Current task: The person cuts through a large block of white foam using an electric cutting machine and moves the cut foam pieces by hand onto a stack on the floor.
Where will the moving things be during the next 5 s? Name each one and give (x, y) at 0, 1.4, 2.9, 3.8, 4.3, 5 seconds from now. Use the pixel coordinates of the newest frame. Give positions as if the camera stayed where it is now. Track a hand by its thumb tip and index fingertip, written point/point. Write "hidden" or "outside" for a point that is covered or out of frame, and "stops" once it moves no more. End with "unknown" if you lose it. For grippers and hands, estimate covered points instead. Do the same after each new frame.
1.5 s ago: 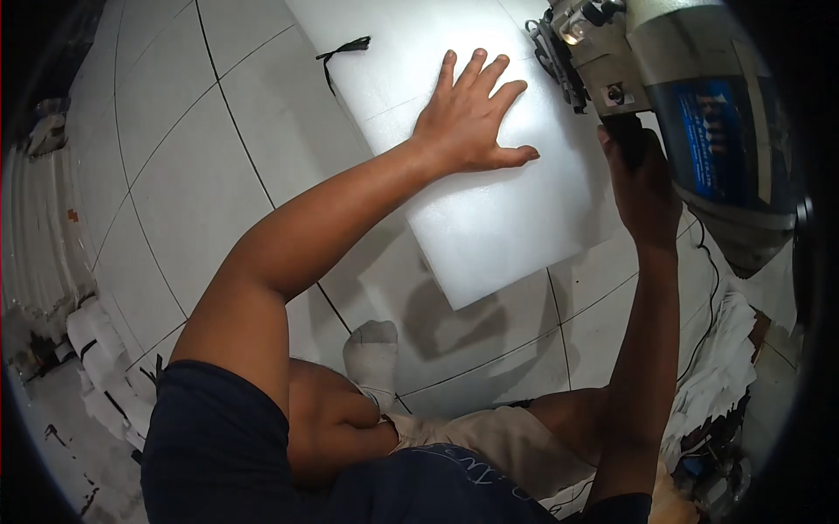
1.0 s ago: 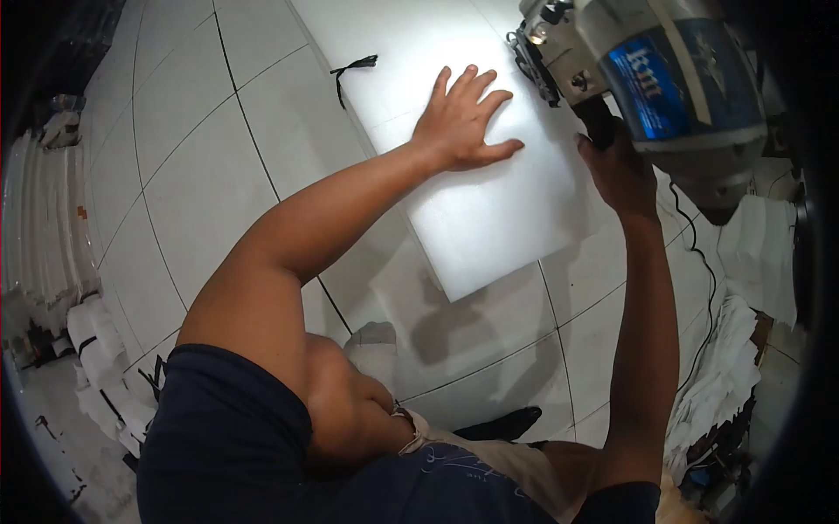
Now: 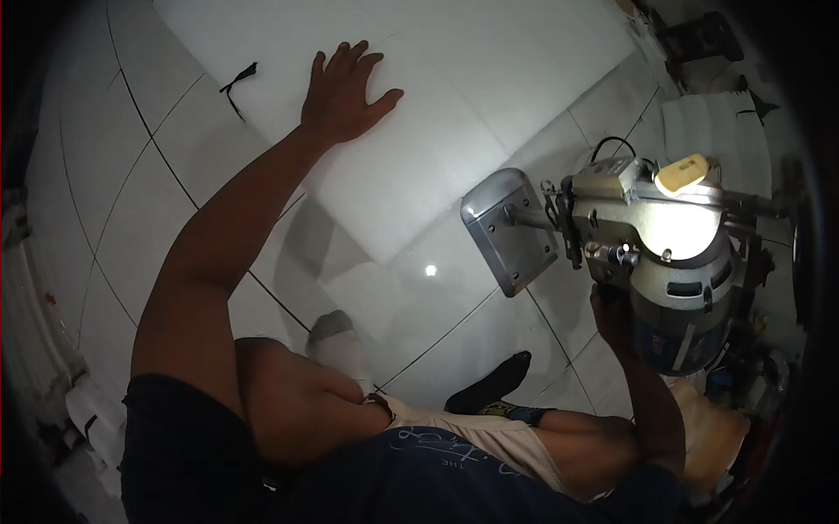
electric cutting machine: (636, 242) (648, 267) (675, 127) (657, 80) (671, 87) (693, 86)
left hand: (391, 93)/(374, 54) (385, 86)/(368, 50) (392, 89)/(381, 55) (458, 165)/(431, 109) (466, 99)/(421, 69) (442, 109)/(413, 73)
right hand: (591, 291)/(606, 272) (610, 307)/(607, 305) (636, 110)/(630, 122) (629, 86)/(633, 97) (641, 89)/(643, 93) (666, 86)/(663, 94)

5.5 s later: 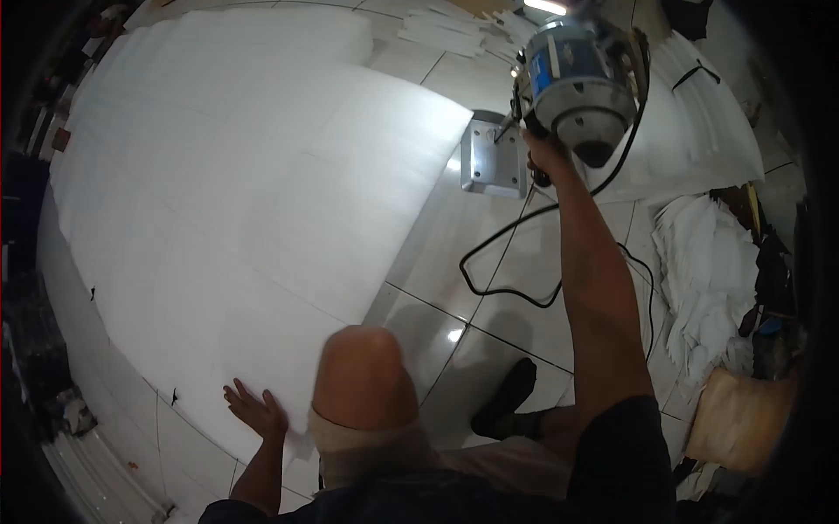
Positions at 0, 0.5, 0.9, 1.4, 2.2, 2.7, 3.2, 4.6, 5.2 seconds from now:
electric cutting machine: (566, 98) (532, 70) (525, 68) (524, 56) (497, 36) (478, 29) (438, 17) (416, 23) (410, 22)
left hand: (264, 391)/(233, 382) (243, 373)/(211, 367) (348, 267)/(314, 247) (337, 214)/(302, 196) (349, 226)/(317, 198) (342, 202)/(320, 197) (345, 199)/(323, 192) (363, 198)/(321, 179) (364, 194)/(321, 175)
right hand: (522, 132)/(528, 144) (518, 116)/(523, 129) (510, 115)/(517, 115) (509, 108)/(519, 113) (481, 68)/(497, 67) (486, 59)/(483, 43) (468, 40)/(464, 29) (431, 41)/(420, 29) (428, 44)/(416, 32)

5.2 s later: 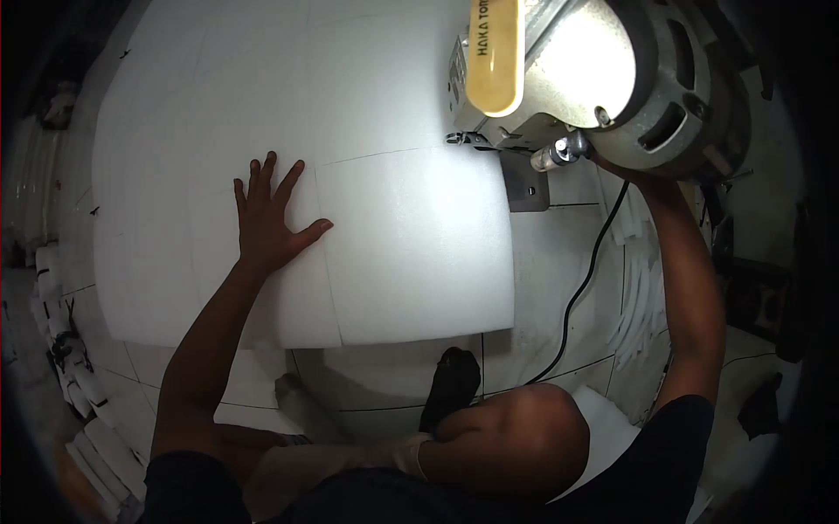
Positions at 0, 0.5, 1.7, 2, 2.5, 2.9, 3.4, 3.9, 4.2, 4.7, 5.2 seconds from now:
electric cutting machine: (596, 85) (608, 92) (607, 75) (599, 76) (597, 69) (603, 59) (587, 62) (584, 58) (586, 56) (582, 48) (578, 35)
right hand: (587, 133)/(589, 105) (581, 130)/(582, 100) (574, 128)/(573, 103) (570, 123)/(567, 99) (569, 126)/(568, 93) (574, 124)/(575, 92) (568, 113)/(570, 91) (570, 110)/(571, 91) (568, 119)/(567, 82) (568, 112)/(571, 92) (568, 105)/(574, 81)

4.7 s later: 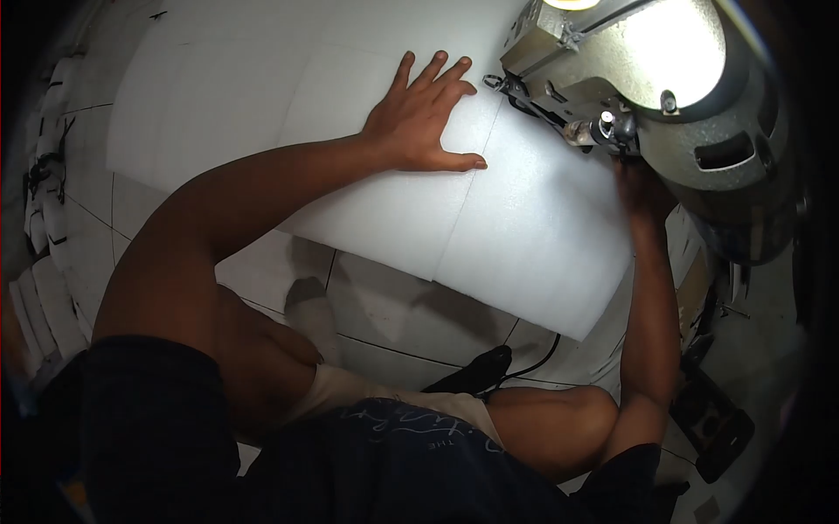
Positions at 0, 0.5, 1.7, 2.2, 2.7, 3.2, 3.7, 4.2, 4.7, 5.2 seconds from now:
electric cutting machine: (655, 94) (658, 81) (670, 93) (663, 93) (666, 98) (662, 91) (662, 80) (661, 71) (671, 66) (674, 63)
right hand: (618, 136)/(629, 122) (621, 129)/(635, 113) (618, 151)/(628, 110) (614, 154)/(624, 121) (612, 156)/(624, 120) (610, 147)/(629, 120) (612, 143)/(624, 121) (612, 138)/(632, 125) (617, 135)/(643, 129) (626, 135)/(643, 121)

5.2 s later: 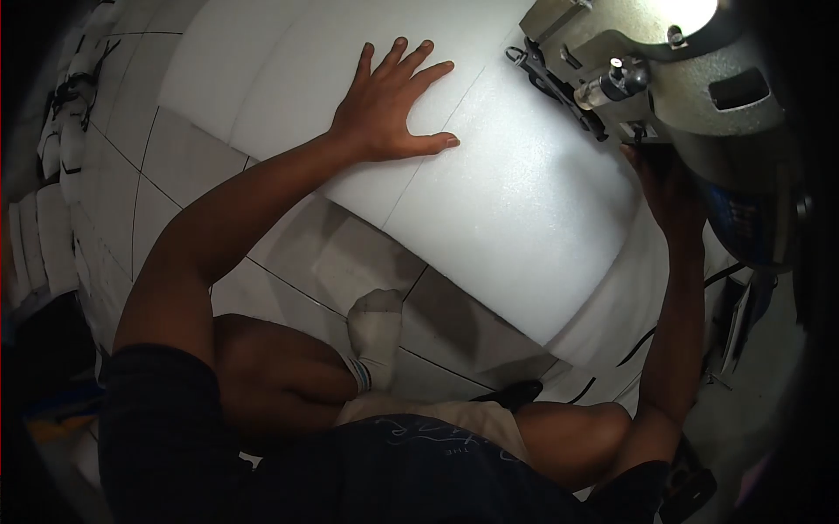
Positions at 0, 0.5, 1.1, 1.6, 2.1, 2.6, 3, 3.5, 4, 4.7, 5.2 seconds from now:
electric cutting machine: (671, 79) (676, 62) (676, 48) (673, 42) (694, 44) (652, 25) stops
block of white foam sheets: (623, 295) (623, 295) (623, 295) (623, 295) (623, 295) (623, 295) (628, 308) (622, 297) (639, 292) (645, 294) (583, 449)
left hand: (443, 136)/(447, 65) (439, 133)/(432, 57) (447, 142)/(431, 58) (459, 151)/(434, 63) (469, 157)/(450, 66) (528, 198)/(535, 97) (488, 154)/(495, 67) (464, 128)/(467, 57) (478, 136)/(462, 76) (489, 160)/(474, 101) (495, 172)/(482, 105)
right hand: (636, 149)/(649, 129) (628, 147)/(655, 121) (625, 138)/(653, 116) (623, 137)/(652, 101) (644, 123)/(669, 112) (728, 401)/(775, 374) (624, 402)/(604, 401) (639, 401)/(622, 357) (656, 401)/(626, 386) (648, 395)/(629, 390) (562, 505)/(561, 472)

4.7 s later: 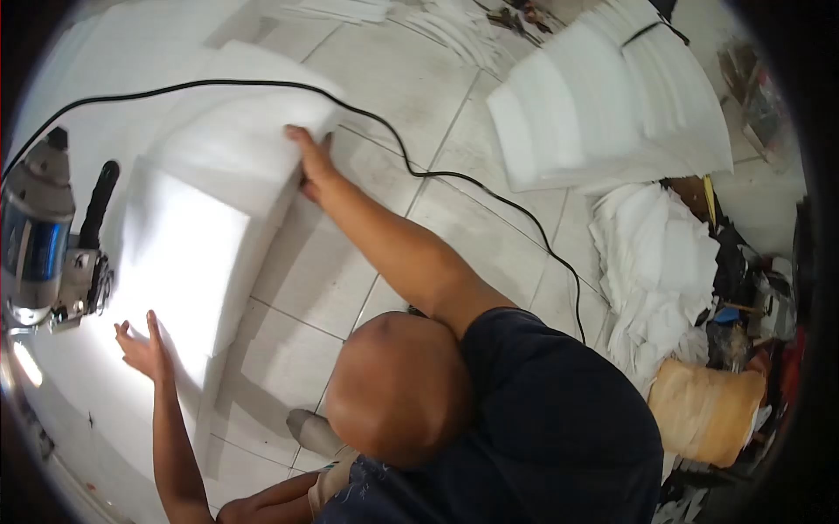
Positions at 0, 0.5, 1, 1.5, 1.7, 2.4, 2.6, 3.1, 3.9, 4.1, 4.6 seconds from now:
black power cord: (406, 164) (406, 164) (406, 164) (406, 164) (406, 164) (406, 164) (432, 216) (434, 305) (438, 336) (431, 347) (429, 336)
block of white foam sheets: (243, 138) (362, 177) (391, 175) (440, 282) (460, 296) (629, 294) (643, 274) (594, 248) (575, 242) (587, 243) (580, 237)
block of white foam sheets: (186, 262) (186, 262) (215, 262) (217, 250) (225, 245) (244, 255) stops
left hand: (148, 314)/(122, 323) (150, 314)/(121, 322) (231, 306)/(197, 268) (229, 302)/(196, 265) (227, 300)/(195, 263) (472, 232)/(486, 190) (456, 229)/(456, 201) (435, 321)/(434, 324) (471, 335)/(467, 324) (472, 351)/(472, 341) (466, 355)/(470, 345)
right hand: (289, 131)/(325, 129) (422, 184)/(408, 184) (473, 155)/(461, 157) (513, 257)/(488, 187) (533, 288)/(508, 184) (658, 335)/(645, 327) (669, 323)/(653, 313) (627, 285)/(615, 276) (606, 274)/(591, 266) (619, 270)/(603, 263) (610, 263)/(594, 258)

